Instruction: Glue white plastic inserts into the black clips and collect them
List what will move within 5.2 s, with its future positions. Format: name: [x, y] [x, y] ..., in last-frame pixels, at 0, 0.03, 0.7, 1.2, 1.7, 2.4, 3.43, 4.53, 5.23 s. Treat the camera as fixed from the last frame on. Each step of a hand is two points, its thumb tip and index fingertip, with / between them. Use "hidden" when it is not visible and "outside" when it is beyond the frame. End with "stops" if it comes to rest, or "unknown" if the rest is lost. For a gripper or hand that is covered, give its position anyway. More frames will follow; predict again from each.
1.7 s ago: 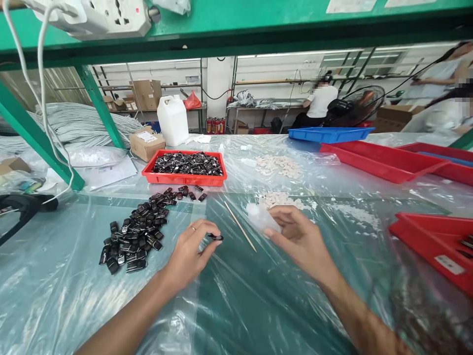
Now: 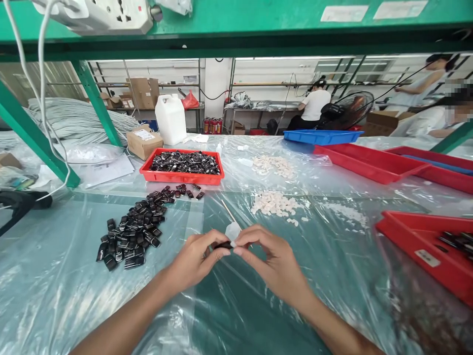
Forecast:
translucent glue bottle: [234, 232] [234, 232] [234, 232] [234, 232] [234, 232] [234, 232] [234, 232] [234, 232] [232, 244]
black plastic clip: [224, 246] [223, 246] [222, 246] [198, 236] [209, 243] [227, 263] [229, 283] hidden hidden
small translucent white insert: hidden hidden hidden hidden hidden [237, 263] [238, 282] hidden hidden
left hand: [230, 249]/[229, 249] [230, 250]/[229, 250] [227, 247]/[229, 249] [211, 235]/[203, 240] [217, 248]/[213, 244] [233, 269]/[227, 264] [238, 293]/[224, 286] [200, 195]/[198, 187] unknown
right hand: [238, 247]/[237, 248] [237, 247]/[237, 249] [237, 262]/[228, 254] [359, 193]/[358, 183] [318, 201]/[318, 195] [244, 262]/[244, 268] [240, 284]/[241, 284] [261, 231]/[259, 231] [233, 250]/[235, 240]

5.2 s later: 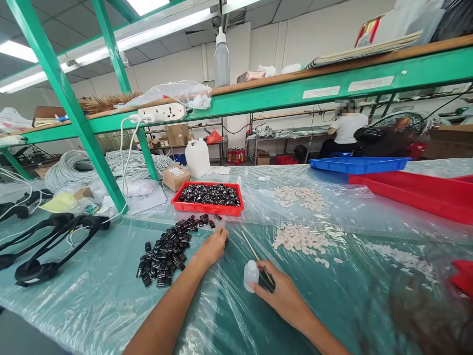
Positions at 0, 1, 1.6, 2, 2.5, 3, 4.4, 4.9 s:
translucent glue bottle: [251, 276] [262, 279] [263, 282] [263, 283] [264, 284] [263, 284] [266, 277] [265, 283]
right hand: [252, 281]/[253, 272] [262, 287]/[256, 269] [263, 289]/[254, 268] [265, 291]/[253, 269] [265, 293]/[252, 269] [265, 294]/[253, 271] [264, 281]/[262, 269] [265, 291]/[259, 273]

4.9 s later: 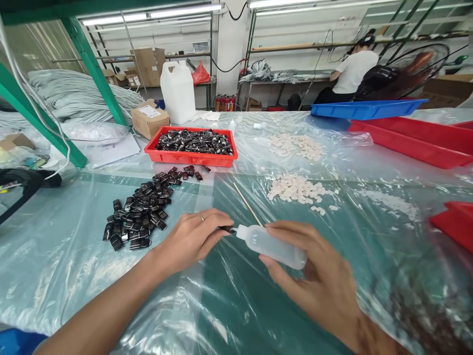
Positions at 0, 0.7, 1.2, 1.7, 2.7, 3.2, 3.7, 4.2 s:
translucent glue bottle: [272, 247] [272, 252] [275, 253] [276, 256] [289, 235] [247, 239] stops
black plastic clip: [227, 229] [228, 231] [230, 233] [232, 235] [232, 233] [223, 223] [222, 221] [236, 240]
white plastic insert: hidden hidden hidden hidden hidden hidden [315, 206] [275, 231]
left hand: [226, 231]/[234, 226] [228, 233]/[236, 228] [227, 234]/[237, 230] [229, 235]/[239, 230] [227, 234]/[237, 229] [223, 227]/[232, 218] [222, 227]/[230, 219] [238, 248]/[241, 239]
right hand: [267, 253]/[265, 235] [270, 254]/[267, 241] [273, 256]/[267, 242] [275, 259]/[267, 247] [283, 242]/[283, 224] [252, 244]/[244, 234] [313, 206]/[312, 204] [280, 232]/[275, 226]

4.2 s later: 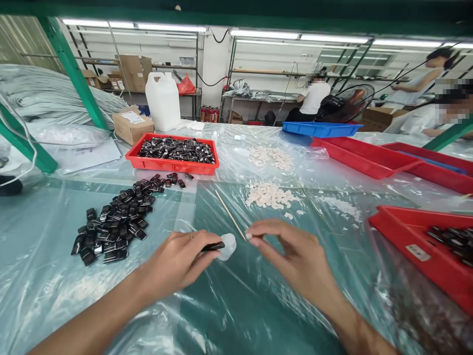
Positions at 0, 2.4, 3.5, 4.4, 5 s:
black plastic clip: [214, 247] [207, 239] [226, 263] [229, 275] [228, 275]
small translucent white insert: hidden hidden [235, 265] [237, 276] [234, 275]
left hand: [216, 255]/[219, 246] [204, 245]/[219, 239] [226, 270]/[229, 264] [226, 279]/[236, 277] [218, 274]/[228, 271]

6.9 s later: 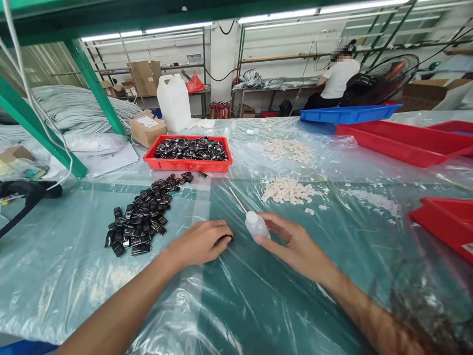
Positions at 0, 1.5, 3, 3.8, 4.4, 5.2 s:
translucent glue bottle: [257, 226] [271, 238] [284, 237] [281, 247] [290, 247] [286, 249]
right hand: [255, 240]/[249, 220] [272, 244]/[262, 233] [276, 242]/[278, 231] [274, 250]/[271, 242] [281, 251]/[281, 241] [275, 253]/[276, 242]

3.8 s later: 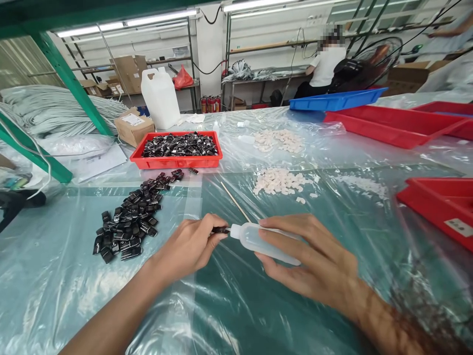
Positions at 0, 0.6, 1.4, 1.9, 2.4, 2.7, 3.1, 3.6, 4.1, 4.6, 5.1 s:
translucent glue bottle: [266, 243] [274, 242] [271, 245] [267, 248] [265, 253] [262, 255] [262, 258] [271, 243] [243, 226] [240, 228] [240, 228]
black plastic clip: [220, 230] [218, 226] [221, 228] [224, 232] [228, 234] [227, 236] [227, 236] [222, 232] [212, 223] [216, 228] [227, 239]
left hand: [224, 235]/[226, 229] [221, 232]/[223, 229] [220, 232]/[228, 228] [223, 237]/[232, 232] [222, 235]/[231, 236] [222, 235]/[229, 236] [224, 237]/[230, 236] [223, 235]/[229, 230] [216, 229]/[218, 222] [219, 233]/[219, 226] [232, 245]/[230, 238]
right hand: [262, 244]/[257, 237] [269, 246]/[266, 236] [264, 248]/[261, 237] [264, 248]/[259, 243] [261, 249]/[255, 246] [262, 252]/[255, 257] [265, 255]/[256, 262] [269, 247]/[268, 232] [246, 227]/[240, 218] [294, 196]/[297, 193] [276, 201]/[273, 201]

